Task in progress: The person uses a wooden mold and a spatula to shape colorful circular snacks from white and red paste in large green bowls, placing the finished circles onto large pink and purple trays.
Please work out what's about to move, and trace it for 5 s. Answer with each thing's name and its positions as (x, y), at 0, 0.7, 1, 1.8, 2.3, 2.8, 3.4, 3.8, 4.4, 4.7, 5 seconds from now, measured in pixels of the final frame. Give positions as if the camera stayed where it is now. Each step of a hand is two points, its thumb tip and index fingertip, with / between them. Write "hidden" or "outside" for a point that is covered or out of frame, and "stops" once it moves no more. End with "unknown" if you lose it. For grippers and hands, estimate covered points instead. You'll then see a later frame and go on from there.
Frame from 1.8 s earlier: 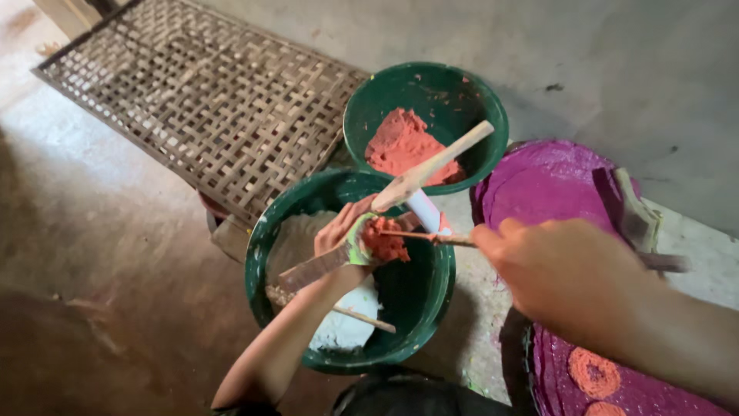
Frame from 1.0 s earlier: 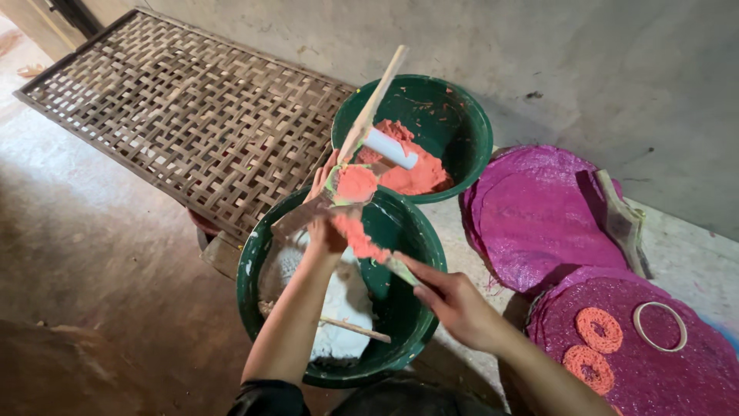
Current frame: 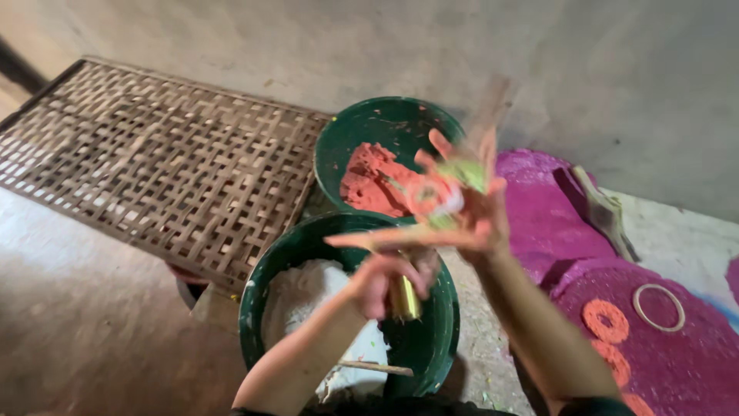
wooden press with red paste: (421, 231) (542, 400) (683, 401) outside outside (733, 412) (673, 347) (665, 348) (650, 347) (698, 357) outside
thin pale ring: (658, 307) (658, 307) (658, 307) (658, 307) (605, 346) (623, 360) stops
round purple mesh tray: (644, 341) (644, 341) (644, 341) (671, 388) (679, 365) stops
left hand: (413, 283)/(421, 268) outside outside/(672, 414) (557, 358)/(545, 343) outside/(617, 364) (671, 382)/(633, 311) (575, 266)/(593, 270) (567, 273)/(584, 278) (564, 267)/(578, 275) (595, 288)/(619, 290) (621, 398)/(609, 325)
right hand: (504, 185)/(459, 150) outside/(586, 408) outside outside outside outside outside (721, 372)/outside (703, 374)/outside outside outside

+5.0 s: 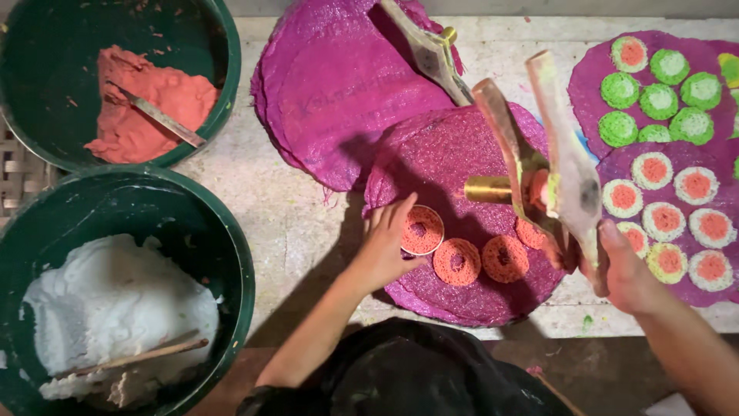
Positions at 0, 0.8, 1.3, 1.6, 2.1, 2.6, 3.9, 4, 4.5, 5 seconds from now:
wooden press with red paste: (552, 191) (481, 180) (437, 164) (452, 158) (434, 160) (455, 133) (373, 83) (341, 91) (331, 93) (331, 93)
wooden press with white paste: (432, 55) (432, 55) (432, 55) (432, 55) (432, 55) (432, 55) (432, 55) (432, 55) (424, 36) (397, 227)
thin pale ring: (419, 230) (425, 181) (425, 181) (425, 181) (425, 181) (425, 181) (307, 228) (313, 246) (311, 257) (314, 253)
left hand: (424, 263)/(409, 196) (368, 113)/(446, 87) (333, 101)/(365, 118) (362, 104)/(382, 121) (343, 100)/(364, 118) (362, 72)/(394, 83) (339, 245)/(290, 199) (337, 265)/(292, 219) (331, 255)/(295, 219) (416, 241)/(401, 192)
right hand: (604, 214)/(556, 225) (531, 209)/(521, 240) (471, 171)/(481, 206) (483, 165)/(495, 186) (463, 168)/(466, 186) (488, 146)/(492, 163) (399, 116)/(419, 109) (362, 113)/(380, 99) (437, 55)/(452, 44) (479, 254)/(464, 210)

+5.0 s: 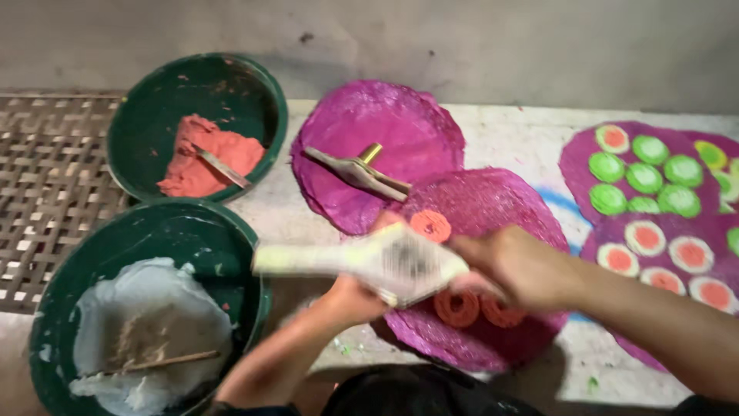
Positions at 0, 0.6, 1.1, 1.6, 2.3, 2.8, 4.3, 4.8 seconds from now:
wooden press with white paste: (398, 266) outside outside outside outside outside outside outside
wooden spatula with white paste: (156, 364) (156, 364) (156, 364) (156, 364) (156, 364) hidden (98, 343) (106, 309)
left hand: (417, 286)/(407, 245) outside outside/(361, 412) (213, 354)/(185, 300) (174, 329)/(141, 279) (190, 302)/(134, 258) (31, 341)/(37, 333) (91, 329)/(60, 304)
right hand: (462, 290)/(453, 258) outside (490, 366)/(484, 346) (191, 370)/(180, 316) (173, 339)/(152, 320) (190, 335)/(136, 321) (144, 348)/(134, 340) (142, 300)/(140, 296)

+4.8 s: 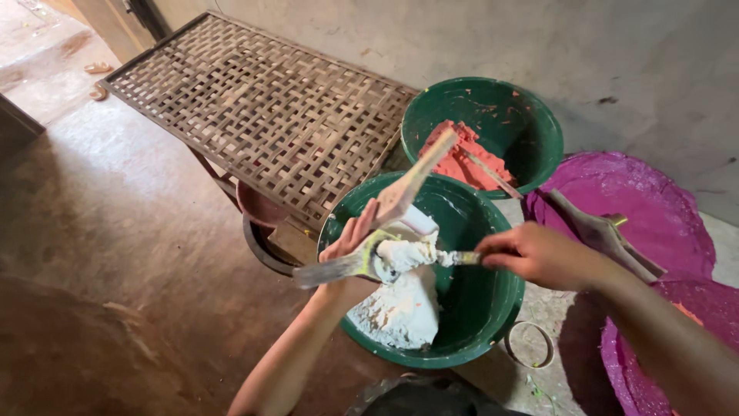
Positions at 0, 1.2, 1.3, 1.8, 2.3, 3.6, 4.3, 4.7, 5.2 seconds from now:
wooden press with white paste: (379, 240) (392, 240) (387, 235) (399, 239) (375, 241) (334, 204) (564, 350) outside outside
wooden spatula with white paste: (453, 258) (450, 254) (426, 257) (456, 250) (425, 250) (392, 284) (377, 282) stops
left hand: (397, 262)/(388, 232) (415, 256)/(402, 209) (408, 260)/(389, 212) (420, 265)/(402, 211) (401, 258)/(388, 219) (351, 213)/(330, 194) (520, 386)/(540, 334) outside outside
right hand: (479, 265)/(466, 258) (430, 268)/(429, 257) (451, 263)/(452, 255) (435, 269)/(436, 255) (463, 260)/(458, 251) (418, 307)/(406, 286) (698, 356)/(667, 262) outside outside

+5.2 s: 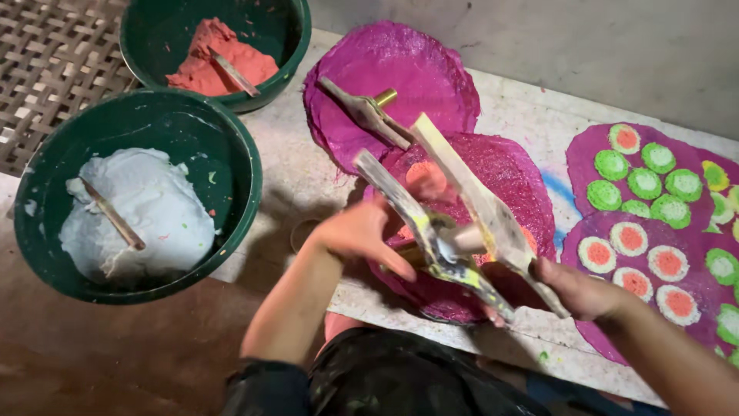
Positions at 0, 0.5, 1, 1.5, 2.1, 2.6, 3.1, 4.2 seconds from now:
wooden press with white paste: (473, 237) (444, 195) (430, 186) (459, 164) (455, 179) (474, 229) (481, 236) (566, 247)
left hand: (400, 256)/(451, 183) (369, 125)/(387, 130) (359, 112)/(379, 121) (393, 91)/(409, 95) (394, 98)/(411, 105) (410, 155)/(425, 166) (429, 152)/(446, 165) (518, 151)/(534, 168)
right hand: (544, 268)/(484, 289) (488, 217)/(481, 247) (470, 219)/(478, 254) (498, 187)/(493, 221) (492, 210)/(484, 238) (510, 258)/(505, 288) (519, 270)/(504, 285) (603, 281)/(578, 314)

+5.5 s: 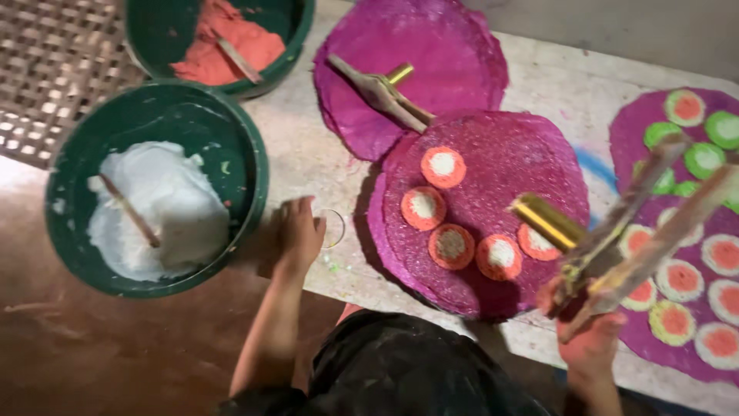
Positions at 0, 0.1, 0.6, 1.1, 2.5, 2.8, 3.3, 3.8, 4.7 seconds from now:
wooden press with white paste: (624, 248) (633, 246) (682, 284) (682, 307) (491, 177) (506, 195) (615, 206) (640, 275) (660, 287)
thin pale ring: (326, 228) (329, 229) (455, 198) (475, 207) (478, 204) (478, 204) (478, 204) (478, 204) (485, 201)
left hand: (324, 215)/(315, 196) (316, 226)/(308, 216) (434, 187)/(430, 181) (464, 193)/(459, 185) (442, 110)/(443, 129) (459, 128)/(455, 148) (456, 220)/(464, 204) (465, 229)/(478, 211) (487, 214)/(502, 196)
right hand: (623, 322)/(570, 279) (635, 312)/(587, 284) (685, 353)/(612, 313) (687, 378)/(617, 325) (526, 193)/(526, 215) (540, 204)/(547, 242) (648, 254)/(605, 278) (658, 326)/(598, 319) (669, 338)/(608, 327)

